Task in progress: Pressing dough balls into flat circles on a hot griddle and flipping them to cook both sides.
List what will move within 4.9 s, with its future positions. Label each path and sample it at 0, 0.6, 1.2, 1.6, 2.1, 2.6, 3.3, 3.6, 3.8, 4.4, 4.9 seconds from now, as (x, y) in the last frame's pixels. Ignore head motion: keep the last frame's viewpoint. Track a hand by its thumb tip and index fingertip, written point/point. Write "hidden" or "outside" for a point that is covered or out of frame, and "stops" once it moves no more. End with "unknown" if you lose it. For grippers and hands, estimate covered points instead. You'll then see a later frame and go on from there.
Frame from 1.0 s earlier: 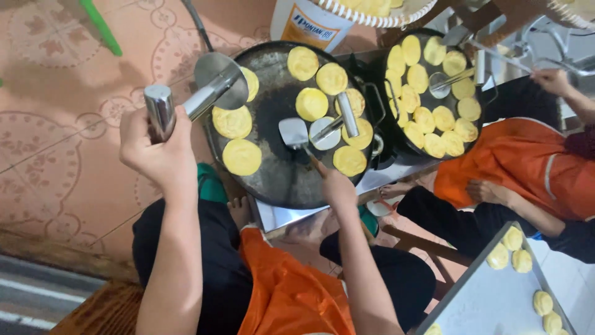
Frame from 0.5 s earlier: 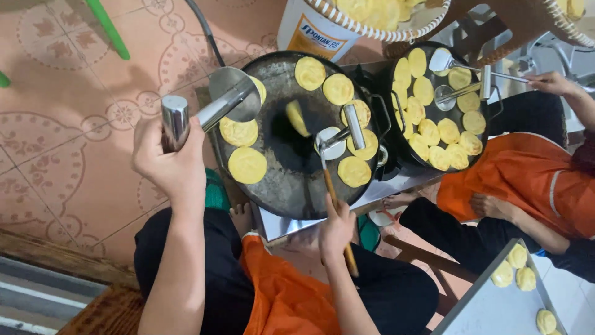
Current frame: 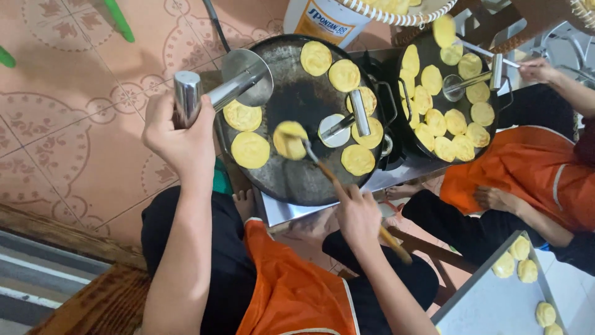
metal spatula with wooden handle: (333, 180) (344, 228) (324, 222) (397, 211) (343, 202) (350, 185) (382, 221) (380, 210) (379, 198) (369, 193) (363, 189)
large steel T-handle dough press: (223, 92) (224, 95) (224, 92) (229, 97) (235, 98) (234, 97) (299, 110) (306, 106) (301, 108) stops
small steel T-handle dough press: (346, 123) (346, 123) (346, 123) (346, 123) (346, 123) (346, 123) (346, 123) (346, 123) (347, 123) (329, 143) (317, 146)
round yellow flatbread: (290, 140) (281, 183) (277, 178) stops
round yellow flatbread: (358, 159) (358, 159) (358, 159) (351, 163) (310, 155) (304, 142) (315, 187) stops
round yellow flatbread: hidden hidden hidden hidden hidden hidden hidden hidden hidden (354, 135) (341, 140)
left hand: (203, 98)/(192, 103) (204, 97)/(191, 118) (202, 96)/(194, 113) (208, 100)/(196, 125) (214, 99)/(206, 114) (216, 99)/(207, 106) (303, 109)/(298, 106) (308, 109)/(322, 95) (339, 126)/(364, 120) (327, 146)/(329, 150) (314, 149)/(315, 154)
right hand: (348, 203)/(335, 184) (356, 249)/(348, 232) (337, 238)/(331, 218) (402, 230)/(403, 215) (360, 223)/(358, 210) (364, 206)/(357, 190) (392, 250)/(393, 231) (389, 236)/(389, 222) (382, 222)/(385, 207) (374, 215)/(375, 201) (368, 216)/(368, 201)

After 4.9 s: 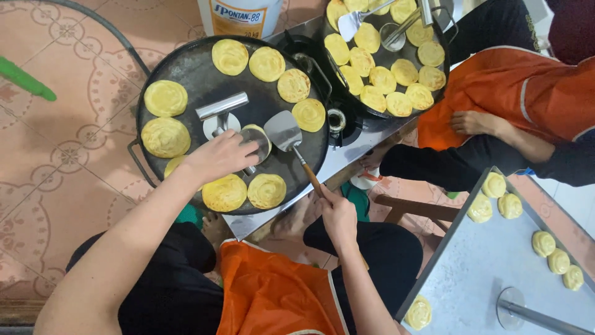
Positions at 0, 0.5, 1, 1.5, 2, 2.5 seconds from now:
metal spatula with wooden handle: (311, 177) (307, 179) (327, 187) (338, 215) (340, 210) (326, 161)
small steel T-handle dough press: (248, 150) (243, 151) (222, 151) (192, 165) (184, 149) (190, 151)
round yellow flatbread: (256, 140) (248, 143) (248, 143) (273, 168) (283, 171) (291, 168)
left hand: (245, 155)/(246, 160) (243, 154)/(240, 161) (214, 165)/(217, 171) (190, 169)/(191, 153) (175, 160)/(168, 154) (183, 160)/(175, 154)
right hand: (323, 203)/(321, 187) (322, 200)/(316, 186) (332, 200)/(330, 192) (358, 232)/(345, 218) (355, 233)/(352, 219) (334, 180)/(327, 171)

